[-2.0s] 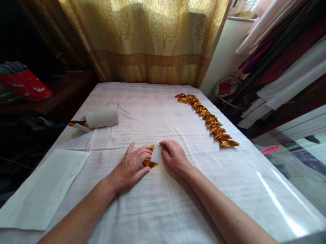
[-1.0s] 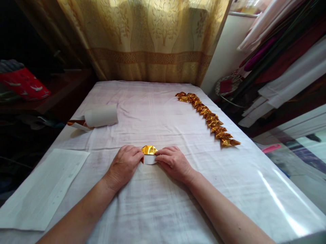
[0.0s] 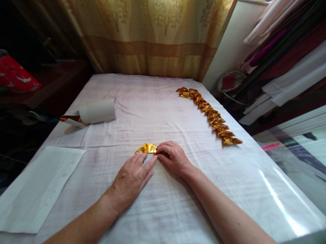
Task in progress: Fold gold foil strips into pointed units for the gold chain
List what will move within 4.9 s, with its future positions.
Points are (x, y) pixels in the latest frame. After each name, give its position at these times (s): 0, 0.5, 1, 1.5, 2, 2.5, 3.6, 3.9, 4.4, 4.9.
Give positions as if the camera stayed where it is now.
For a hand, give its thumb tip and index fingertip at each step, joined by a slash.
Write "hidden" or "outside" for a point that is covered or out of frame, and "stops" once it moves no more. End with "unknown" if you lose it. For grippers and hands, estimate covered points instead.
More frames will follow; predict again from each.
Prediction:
left hand: (150, 169)/(155, 157) (150, 169)/(156, 158) (150, 169)/(155, 158) (149, 169)/(154, 162) (147, 169)/(153, 166) (140, 159)/(141, 156) (139, 157)/(143, 153) stops
right hand: (157, 154)/(156, 154) (158, 152)/(155, 153) (157, 153)/(155, 153) (157, 153)/(155, 153) (158, 152)/(155, 153) (158, 156)/(157, 153) (152, 159)/(149, 155) (151, 160)/(150, 155) (152, 155)/(152, 156) (156, 153)/(153, 155)

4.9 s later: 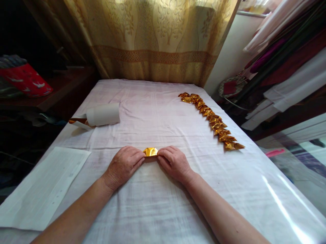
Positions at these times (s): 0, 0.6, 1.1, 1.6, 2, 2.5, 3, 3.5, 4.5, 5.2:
left hand: (144, 158)/(145, 157) (143, 152)/(142, 153) (143, 153)/(147, 150) (142, 154)/(147, 150) (137, 162)/(142, 153) (144, 157)/(147, 147) (141, 153)/(145, 147) (141, 154)/(145, 148) (148, 165)/(149, 151) (146, 171)/(147, 155)
right hand: (158, 156)/(156, 158) (160, 151)/(160, 153) (159, 152)/(156, 148) (154, 163)/(154, 147) (154, 162)/(155, 147) (154, 162)/(154, 147) (153, 159)/(155, 144) (147, 160)/(151, 145) (150, 160)/(155, 146) (146, 169)/(146, 151)

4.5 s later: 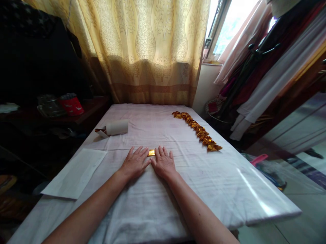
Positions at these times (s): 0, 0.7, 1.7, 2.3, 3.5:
small folded gold foil piece: (151, 153) (148, 151) (152, 142) (152, 134) (151, 134)
left hand: (149, 162)/(150, 152) (148, 165)/(149, 155) (147, 146)/(147, 148) (146, 136)/(146, 139) (145, 137)/(145, 141)
right hand: (151, 158)/(155, 149) (147, 164)/(148, 152) (157, 147)/(153, 147) (156, 136)/(153, 137) (156, 137)/(154, 138)

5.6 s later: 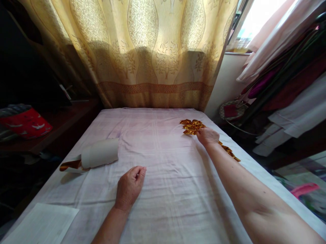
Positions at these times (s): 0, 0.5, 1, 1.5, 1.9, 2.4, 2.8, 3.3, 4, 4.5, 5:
gold foil sheet with white backing: hidden hidden hidden (105, 153) (109, 153) (125, 165) (159, 190) (155, 202) (155, 200) (157, 203) (158, 198)
left hand: (144, 168)/(145, 174) (143, 169)/(145, 173) (125, 160)/(122, 154) (106, 157)/(103, 149) (111, 162)/(111, 152) (127, 165)/(132, 153) (149, 189)/(150, 173) (147, 200)/(149, 189) (150, 179)/(146, 194) (150, 198)/(148, 194) (151, 193)/(150, 193)
right hand: (198, 131)/(198, 133) (194, 134)/(193, 135) (175, 159)/(172, 159) (175, 160)/(171, 160) (175, 160)/(171, 160) (176, 163)/(171, 161) (181, 193)/(176, 173) (169, 221)/(162, 218) (167, 192)/(165, 189) (169, 193)/(167, 190) (169, 190)/(164, 180)

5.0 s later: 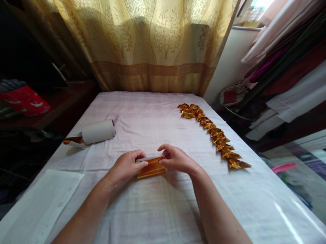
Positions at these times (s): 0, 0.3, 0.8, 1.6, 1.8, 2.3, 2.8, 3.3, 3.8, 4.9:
left hand: (146, 163)/(145, 164) (146, 162)/(144, 164) (147, 161)/(146, 164) (148, 161)/(145, 162) (147, 166)/(146, 164) (150, 170)/(146, 164) (149, 172)/(147, 163) (157, 171)/(147, 161) (142, 174)/(147, 163) (136, 174)/(145, 160)
right hand: (161, 162)/(158, 155) (161, 158)/(160, 159) (163, 160)/(160, 161) (160, 162)/(157, 165) (159, 161)/(156, 163) (153, 165)/(156, 163) (156, 171)/(157, 163) (163, 171)/(160, 162) (163, 171)/(160, 162) (162, 198)/(159, 174)

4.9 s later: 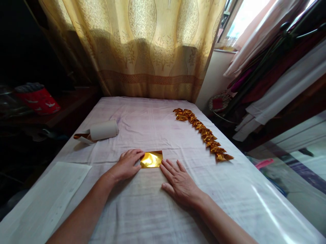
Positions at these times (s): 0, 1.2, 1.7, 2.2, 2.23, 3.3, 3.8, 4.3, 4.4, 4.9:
left hand: (138, 166)/(145, 155) (144, 185)/(145, 169) (153, 162)/(156, 153) (142, 167)/(145, 155) (143, 168)/(145, 156) (145, 169)/(145, 166) (143, 163)/(140, 166) (141, 161)/(139, 166) stops
right hand: (161, 185)/(158, 166) (148, 165)/(147, 153) (156, 165)/(156, 153) (157, 165)/(156, 154) (157, 165)/(156, 154) (158, 165)/(157, 166) (161, 161)/(161, 165) stops

